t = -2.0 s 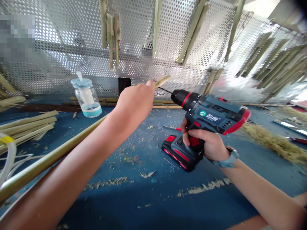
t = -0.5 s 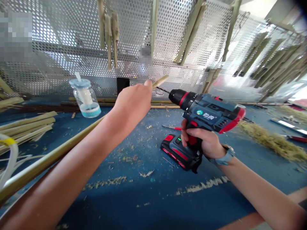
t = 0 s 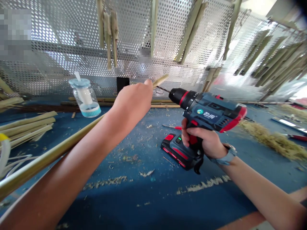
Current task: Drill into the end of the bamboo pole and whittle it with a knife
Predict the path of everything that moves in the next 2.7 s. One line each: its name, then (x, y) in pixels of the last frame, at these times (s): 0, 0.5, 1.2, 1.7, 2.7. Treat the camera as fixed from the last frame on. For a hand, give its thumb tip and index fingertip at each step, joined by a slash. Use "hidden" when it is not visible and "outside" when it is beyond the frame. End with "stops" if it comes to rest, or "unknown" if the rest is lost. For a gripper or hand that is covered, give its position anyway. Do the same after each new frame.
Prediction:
right hand: (184, 129)/(182, 130) (185, 129)/(180, 126) (185, 127)/(179, 124) (186, 123)/(178, 123) (187, 123)/(181, 126)

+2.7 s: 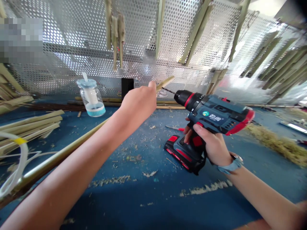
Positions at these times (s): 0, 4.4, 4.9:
long split bamboo pole: (84, 138) hidden (95, 131)
right hand: (192, 124)/(186, 128) (194, 128)/(191, 140) (194, 131)/(191, 143)

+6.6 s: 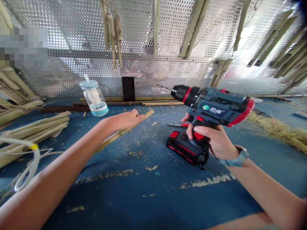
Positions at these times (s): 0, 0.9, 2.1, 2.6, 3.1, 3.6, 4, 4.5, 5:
grey and red cordless drill: (206, 116) (206, 114) (182, 111) (186, 111) stops
long split bamboo pole: (106, 142) (65, 146) (49, 148) (65, 143) (60, 145) (64, 145) (72, 140) (72, 139) (74, 139)
left hand: (145, 120)/(139, 120) (149, 91)/(145, 95) (135, 90)/(132, 87) (137, 91)/(133, 87) (137, 89)/(131, 87) (134, 90)/(131, 85) (135, 90)/(131, 81) (135, 90)/(131, 82) (136, 90)/(132, 83)
right hand: (193, 126)/(191, 131) (190, 126)/(184, 122) (173, 125)/(171, 127) (174, 125)/(175, 130) (174, 125)/(178, 133) (174, 125)/(173, 128) (172, 126)/(168, 119) stops

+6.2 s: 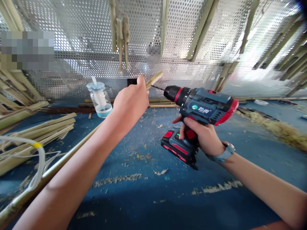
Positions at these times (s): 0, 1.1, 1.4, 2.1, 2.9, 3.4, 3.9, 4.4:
right hand: (181, 118)/(178, 124) (181, 120)/(178, 124) (180, 122)/(177, 124) (181, 124)/(180, 126) (182, 126)/(182, 126) stops

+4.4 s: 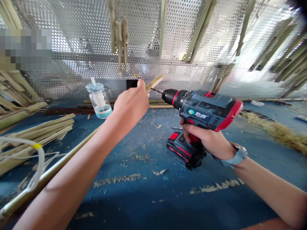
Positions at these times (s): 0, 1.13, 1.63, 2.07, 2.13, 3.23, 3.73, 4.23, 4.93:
grey and red cordless drill: (197, 118) (207, 114) (207, 114) (207, 114) (207, 114) (205, 115) (207, 123) (207, 119) (206, 119)
long split bamboo pole: (83, 142) (152, 117) (153, 116) hidden hidden (64, 158) (73, 150) (75, 149) (77, 148)
left hand: (146, 95)/(142, 88) (149, 126)/(146, 121) (149, 126)/(146, 121) unknown
right hand: (181, 126)/(181, 128) (191, 122)/(186, 121) (191, 121)/(187, 122) (191, 122)/(184, 116) (191, 122)/(184, 116) (189, 123)/(185, 125) (188, 128)/(193, 142) (189, 125)/(189, 135) (188, 125)/(188, 133)

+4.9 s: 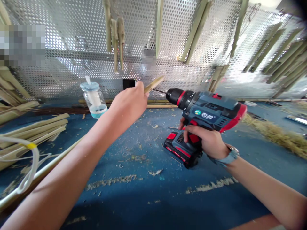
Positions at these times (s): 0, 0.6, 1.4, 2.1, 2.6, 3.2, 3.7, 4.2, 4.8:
long split bamboo pole: (70, 149) (73, 148) (75, 145) (76, 142) (76, 142) (76, 142) (75, 145) (74, 147) (57, 156)
left hand: (146, 94)/(140, 92) (147, 94)/(142, 93) (146, 92)/(142, 90) (146, 92)/(142, 89) (146, 93)/(142, 91) (146, 93)/(141, 92) (146, 93)/(141, 89) (146, 95)/(141, 94) (135, 92)/(129, 92)
right hand: (184, 125)/(184, 133) (183, 126)/(182, 132) (182, 126)/(181, 127) (182, 125)/(180, 127) (181, 125)/(185, 131) (182, 125)/(189, 134) (183, 125)/(188, 133) (181, 123)/(184, 132) (187, 122)/(186, 134)

